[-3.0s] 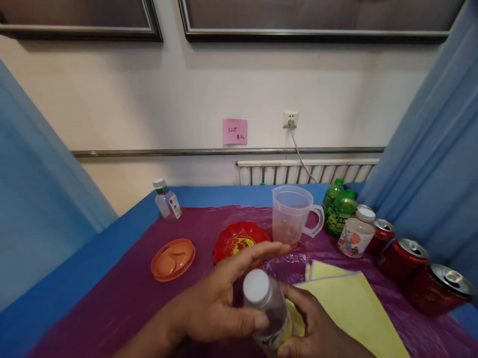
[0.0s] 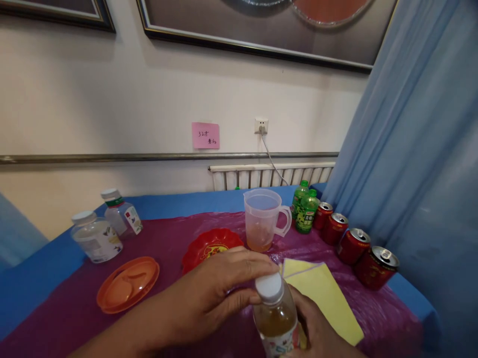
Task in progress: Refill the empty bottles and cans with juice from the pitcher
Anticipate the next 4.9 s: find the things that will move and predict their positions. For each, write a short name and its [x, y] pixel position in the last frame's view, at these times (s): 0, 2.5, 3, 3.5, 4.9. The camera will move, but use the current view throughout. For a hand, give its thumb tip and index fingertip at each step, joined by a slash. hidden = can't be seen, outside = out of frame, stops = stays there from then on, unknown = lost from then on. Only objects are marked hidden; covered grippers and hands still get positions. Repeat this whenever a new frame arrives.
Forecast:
clear bottle with pink peach label: [276, 320] [269, 188] [260, 195] [283, 186] [253, 290]
white bottle cap: [269, 285] hidden hidden [188, 307] [226, 281]
right hand: outside/[263, 290] [273, 186]/[264, 185] [263, 191]/[255, 194] [284, 200]/[291, 189] [265, 309]/[269, 272]

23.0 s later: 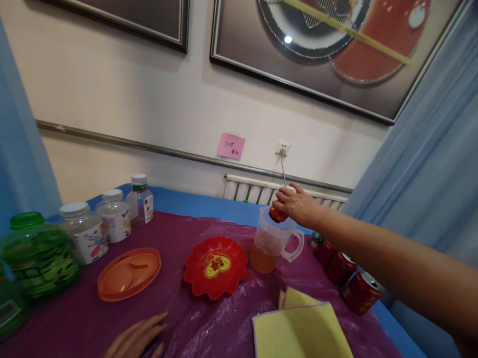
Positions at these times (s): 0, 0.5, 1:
red drink can: [280, 209] [280, 210] [291, 207]
right hand: [284, 207]/[276, 206] [282, 210]/[276, 210] [291, 217]/[293, 205]

